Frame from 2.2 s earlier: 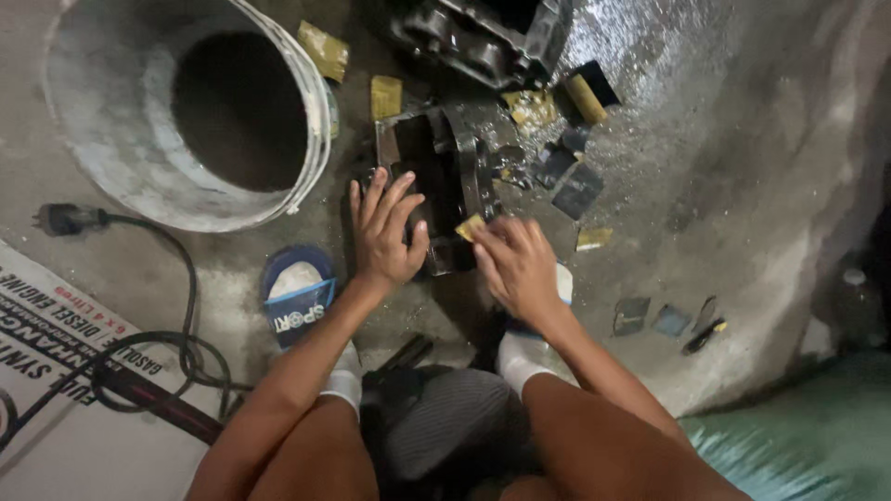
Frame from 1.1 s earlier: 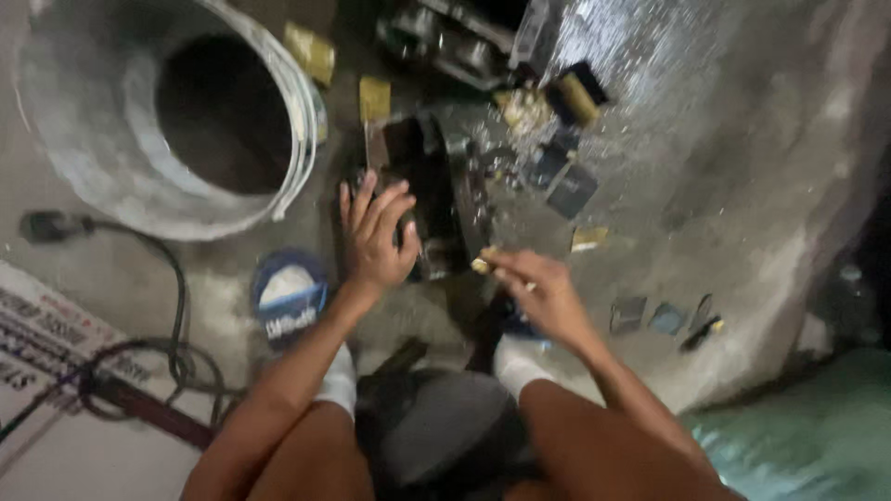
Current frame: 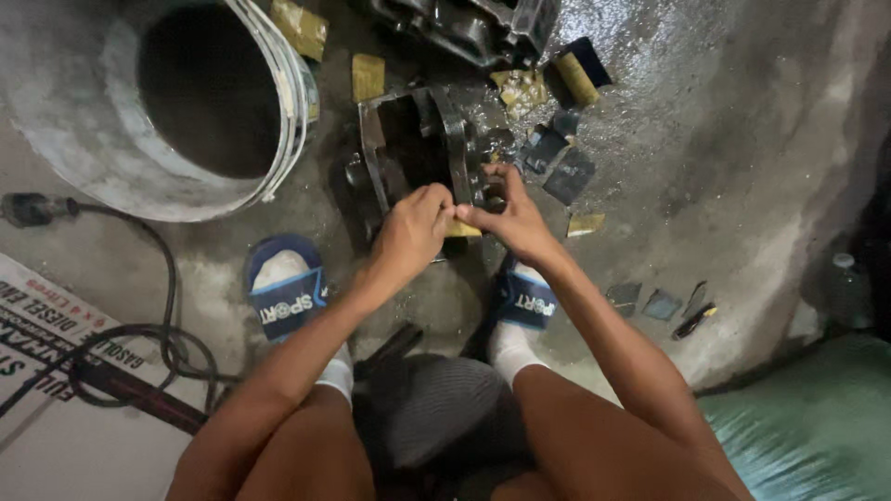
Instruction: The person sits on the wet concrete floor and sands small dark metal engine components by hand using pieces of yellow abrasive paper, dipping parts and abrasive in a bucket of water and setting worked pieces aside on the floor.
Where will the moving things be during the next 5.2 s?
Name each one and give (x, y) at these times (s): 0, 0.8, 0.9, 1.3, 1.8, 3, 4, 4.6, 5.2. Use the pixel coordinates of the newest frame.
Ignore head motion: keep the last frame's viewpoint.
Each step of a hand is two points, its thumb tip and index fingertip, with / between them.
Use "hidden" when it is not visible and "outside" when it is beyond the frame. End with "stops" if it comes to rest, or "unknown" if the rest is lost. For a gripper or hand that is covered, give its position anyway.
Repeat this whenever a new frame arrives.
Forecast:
small folded yellow sandpaper: (464, 228) (460, 226) (458, 224) (466, 210) (464, 219) (453, 235) hidden hidden hidden
left hand: (449, 208)/(445, 204) (456, 230)/(454, 198) (462, 236)/(453, 202) (457, 234)/(461, 211) (456, 251)/(463, 214) (440, 282)/(447, 234) (431, 245)/(443, 233) (442, 239)/(460, 226) (440, 233)/(455, 220)
right hand: (459, 213)/(484, 169) (457, 195)/(490, 168) (456, 192)/(489, 168) (513, 180)/(495, 177) (504, 182)/(497, 172) (455, 156)/(467, 127) (454, 157)/(469, 132) stops

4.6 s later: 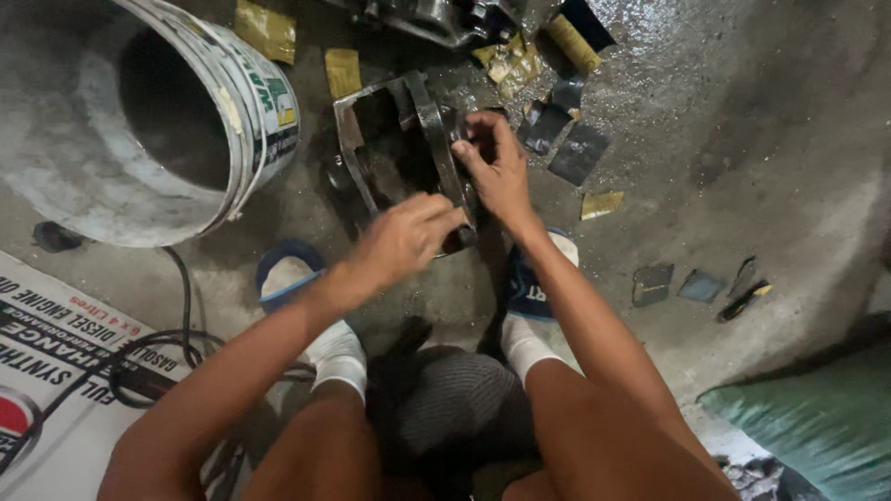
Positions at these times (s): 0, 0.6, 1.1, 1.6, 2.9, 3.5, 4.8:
dark metal caliper housing: (404, 160) (407, 163) (408, 162) (409, 159) (410, 159) (410, 159) (425, 156)
left hand: (444, 230)/(462, 215) (442, 224)/(456, 209) (442, 223)/(457, 207) (451, 223)/(459, 213) (449, 235)/(467, 224) (451, 229)/(464, 217) (214, 85)/(214, 67)
right hand: (454, 139)/(468, 117) (453, 138)/(468, 115) (453, 137)/(468, 114) (455, 133)/(469, 112) (457, 135)/(471, 116) (453, 133)/(468, 115) (471, 120)/(476, 105)

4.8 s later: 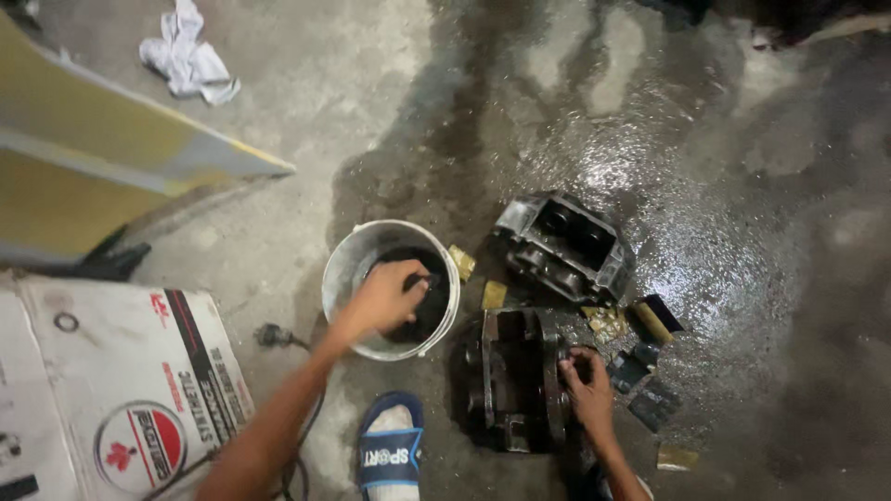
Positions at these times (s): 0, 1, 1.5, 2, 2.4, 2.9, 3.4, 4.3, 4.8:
dark metal caliper housing: (521, 379) (511, 375) (511, 373) (512, 376) (518, 376) (532, 378) (535, 379) (553, 378) (554, 381)
small folded yellow sandpaper: hidden hidden (542, 402) (509, 377) (369, 298) (410, 293) (457, 288) (698, 345) (614, 397)
left hand: (420, 291)/(423, 282) (534, 425)/(549, 417) (518, 406)/(543, 398) (490, 391)/(506, 380) (364, 315)/(372, 305) (402, 300)/(412, 294) (447, 300)/(452, 277) (532, 390)/(527, 373) (534, 346)/(540, 303)
right hand: (565, 363)/(571, 354) (552, 365)/(566, 354) (551, 365)/(565, 354) (555, 392)/(569, 370) (551, 371)/(579, 356) (566, 391)/(595, 358) (589, 367)/(598, 346) (722, 363)/(727, 347) (604, 400)/(631, 388)

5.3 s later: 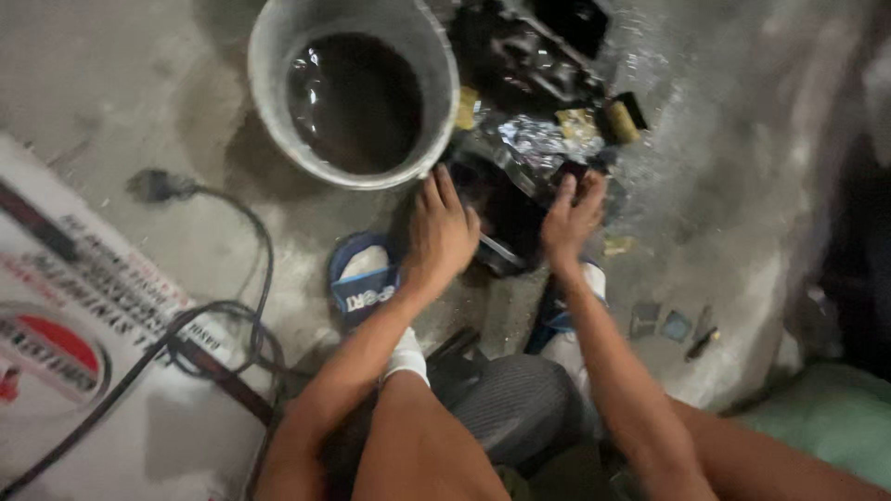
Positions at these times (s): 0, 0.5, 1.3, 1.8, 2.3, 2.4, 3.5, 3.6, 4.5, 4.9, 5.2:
dark metal caliper housing: (504, 199) (501, 207) (522, 175) (515, 169) (518, 175) (518, 175) (518, 175) (518, 175) (512, 173) stops
small folded yellow sandpaper: (572, 173) (561, 185) (543, 205) (522, 237) (514, 235) (516, 234) (517, 226) (516, 224) (505, 226) (506, 230) (504, 221)
rectangular yellow sandpaper piece: (466, 107) (466, 107) (466, 107) (466, 107) (456, 93) (455, 104) (436, 227) (435, 191) hidden hidden hidden
left hand: (472, 207)/(436, 163) (529, 289)/(483, 257) (492, 211)/(493, 194) (518, 239)/(518, 225) (454, 86)/(457, 63) (448, 83)/(453, 76) (469, 213)/(441, 219) (461, 182)/(460, 176) (485, 212)/(497, 194) (480, 210)/(484, 198) (482, 208)/(486, 199)
right hand: (572, 168)/(583, 165) (499, 122)/(497, 108) (550, 225)/(558, 225) (521, 273)/(518, 239) (500, 276)/(513, 231) (499, 274)/(514, 231) (506, 273)/(516, 226) (504, 265)/(516, 226) (506, 281)/(506, 233) (498, 278)/(516, 227) (488, 285)/(516, 231)

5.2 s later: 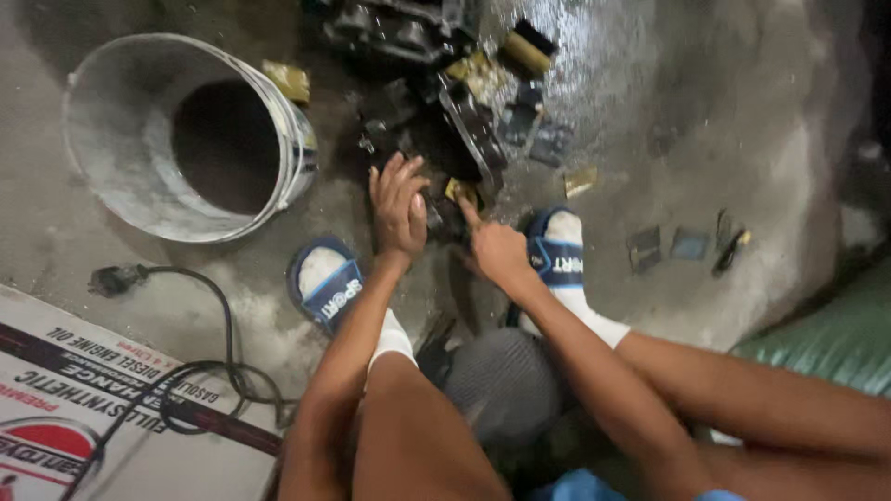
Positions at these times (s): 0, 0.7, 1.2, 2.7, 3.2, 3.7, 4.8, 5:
small folded yellow sandpaper: (461, 193) (481, 221) (463, 199) (469, 226) (465, 205) (459, 205) hidden hidden
left hand: (417, 193)/(424, 181) (397, 215)/(399, 196) (245, 164)/(237, 144) (365, 200)/(368, 191) (454, 192)/(451, 184) (446, 187)/(444, 184) (445, 184)/(443, 189) (446, 173)/(445, 174)
right hand: (469, 261)/(473, 199) (491, 264)/(471, 209) (490, 222)/(467, 180) (479, 234)/(478, 225) (470, 222)/(468, 216) (468, 224)/(466, 215) (482, 216)/(464, 199) (477, 209)/(464, 185)

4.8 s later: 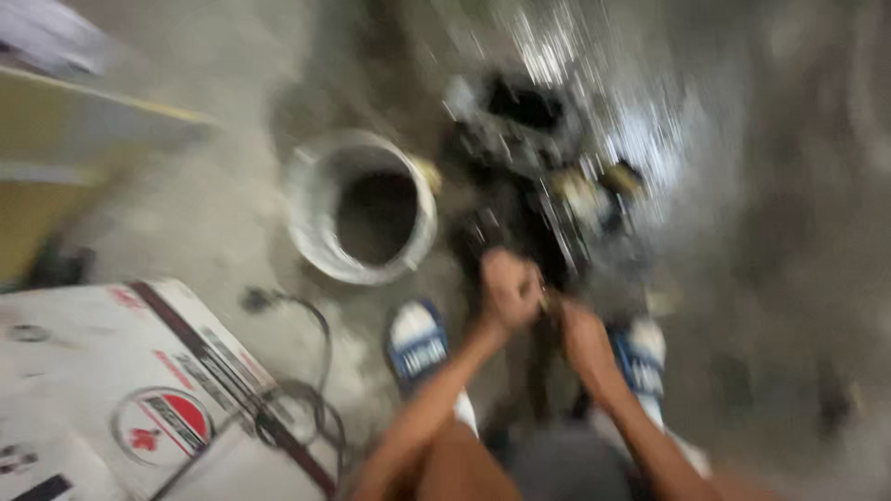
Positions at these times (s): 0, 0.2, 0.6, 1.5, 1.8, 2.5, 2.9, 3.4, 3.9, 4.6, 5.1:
dark metal caliper housing: (526, 250) (523, 238) (524, 237) (523, 236) (518, 233) (519, 237) (520, 235) (514, 234) (527, 242) stops
small folded yellow sandpaper: hidden hidden (553, 291) (538, 278) (534, 281) (532, 274) (533, 270) (540, 287) (543, 298) (550, 303) (540, 293)
left hand: (534, 278)/(532, 282) (537, 268)/(535, 269) (535, 267)/(534, 267) (528, 267)/(526, 266) (522, 265)/(523, 264) (523, 264)/(523, 264) (527, 265)/(526, 264) (527, 268)/(527, 266) (529, 284)/(530, 282) stops
right hand: (563, 313)/(547, 294) (557, 306)/(548, 282) (568, 304)/(560, 289) (523, 315)/(529, 276) (514, 323)/(515, 275) (514, 330)/(527, 289) (518, 324)/(534, 280) (521, 332)/(529, 283) (526, 363)/(541, 300) (555, 362)/(545, 301) (571, 336)/(553, 283)

